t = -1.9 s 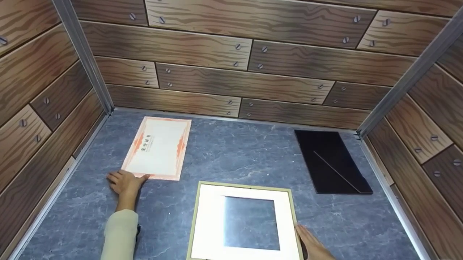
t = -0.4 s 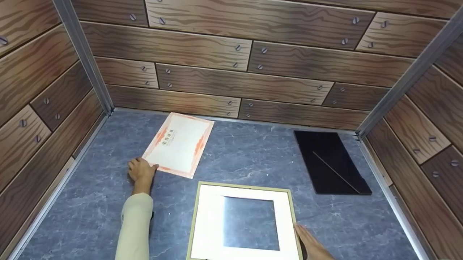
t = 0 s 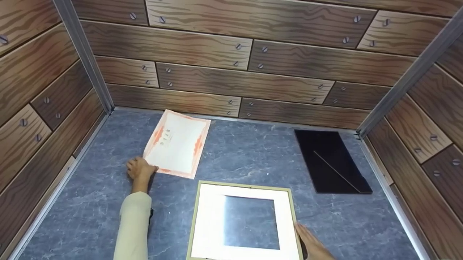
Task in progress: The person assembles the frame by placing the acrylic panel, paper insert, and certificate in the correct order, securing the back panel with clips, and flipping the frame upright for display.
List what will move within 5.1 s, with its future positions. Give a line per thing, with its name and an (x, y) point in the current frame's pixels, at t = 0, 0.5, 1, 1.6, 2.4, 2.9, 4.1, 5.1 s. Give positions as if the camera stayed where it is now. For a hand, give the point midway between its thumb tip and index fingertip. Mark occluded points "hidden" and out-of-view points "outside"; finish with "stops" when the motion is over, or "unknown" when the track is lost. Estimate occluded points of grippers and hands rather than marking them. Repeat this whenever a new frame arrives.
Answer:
certificate with orange border: (178, 143) (178, 144) (180, 145) (182, 145) (188, 145) (192, 149) (227, 144) (249, 162)
left hand: (156, 166) (152, 163) (162, 162) (166, 157) (180, 159) (194, 164) (182, 142) (201, 162)
right hand: (298, 240) (299, 240) (298, 240) (298, 241) (283, 196) (239, 168) (272, 151) (300, 172)

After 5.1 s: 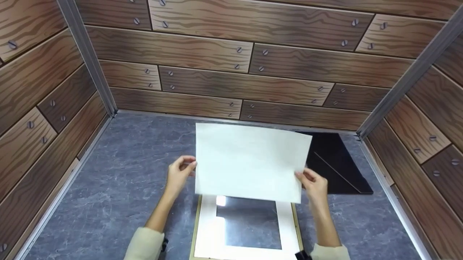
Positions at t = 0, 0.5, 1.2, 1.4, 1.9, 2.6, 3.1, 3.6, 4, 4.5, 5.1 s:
certificate with orange border: (250, 162) (251, 185) (249, 209) (248, 216) (248, 221) (248, 223) (248, 223) (248, 223) (248, 223) (247, 223) (245, 211)
light wooden picture frame: (247, 222) (247, 222) (247, 222) (247, 222) (247, 222) (247, 222) (247, 222) (247, 222) (247, 222) (248, 222) (245, 211)
left hand: (204, 163) (207, 184) (208, 201) (208, 204) (209, 210) (209, 215) (210, 217) (209, 224) (210, 231) (209, 239) (209, 229)
right hand: (301, 172) (302, 193) (298, 213) (297, 217) (296, 222) (298, 224) (298, 226) (295, 227) (295, 236) (296, 240) (293, 234)

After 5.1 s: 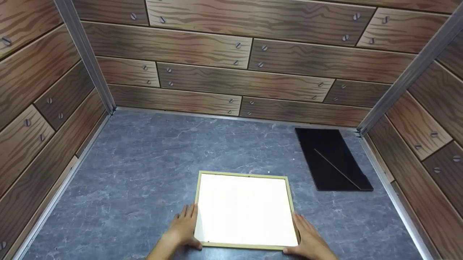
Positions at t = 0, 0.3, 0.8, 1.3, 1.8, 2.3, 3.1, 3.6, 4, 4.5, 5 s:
certificate with orange border: (245, 209) (244, 203) (243, 198) stops
light wooden picture frame: (245, 209) (244, 203) (242, 198) stops
black back panel: (331, 158) (331, 158) (331, 158) (331, 158) (331, 158) (331, 158) (336, 170) (338, 172) (333, 175) (329, 178) (329, 178)
left hand: (208, 227) (208, 221) (207, 215) stops
right hand: (293, 231) (291, 225) (290, 219) (290, 217) (311, 192) (323, 185) (310, 185) (329, 185) (318, 186) (320, 188) (367, 196)

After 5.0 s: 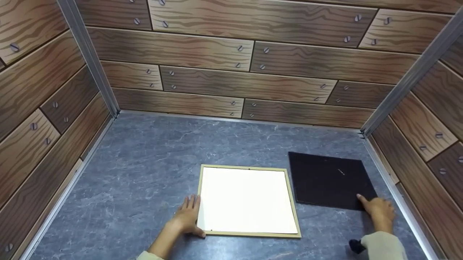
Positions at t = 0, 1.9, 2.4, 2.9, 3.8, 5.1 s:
black back panel: (332, 180) hidden hidden (306, 180) (277, 187) (247, 196)
left hand: (211, 216) (211, 216) (219, 205) (247, 187) (242, 201) (211, 209)

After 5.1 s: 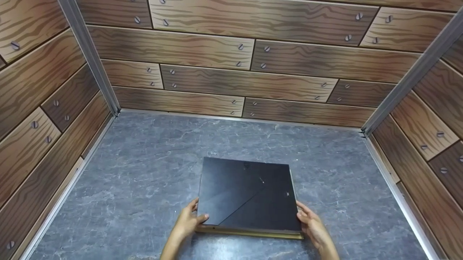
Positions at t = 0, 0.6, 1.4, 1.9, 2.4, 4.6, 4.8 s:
light wooden picture frame: (248, 200) (248, 200) (248, 200) (248, 200) (248, 200) (247, 191) (246, 184)
black back panel: (247, 194) (250, 198) (250, 198) (249, 198) (249, 198) (247, 190) (246, 184)
left hand: (212, 207) (216, 210) (216, 208) (215, 214) (213, 218) (211, 209) unknown
right hand: (301, 208) (301, 212) (302, 211) (302, 211) (301, 213) (291, 213) (290, 205)

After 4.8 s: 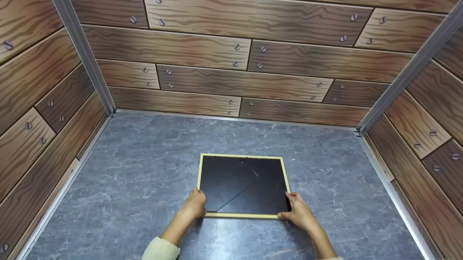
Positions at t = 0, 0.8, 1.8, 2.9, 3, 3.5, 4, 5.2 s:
light wooden picture frame: (243, 184) (240, 168) (241, 169) (240, 168) (240, 168) (241, 171) (245, 177) (244, 181)
black back panel: (243, 183) (240, 168) (241, 168) (240, 167) (240, 167) (241, 170) (245, 176) (244, 180)
right hand: (287, 204) (283, 188) (280, 187) (280, 182) (280, 182) (280, 187) (278, 202) (283, 192)

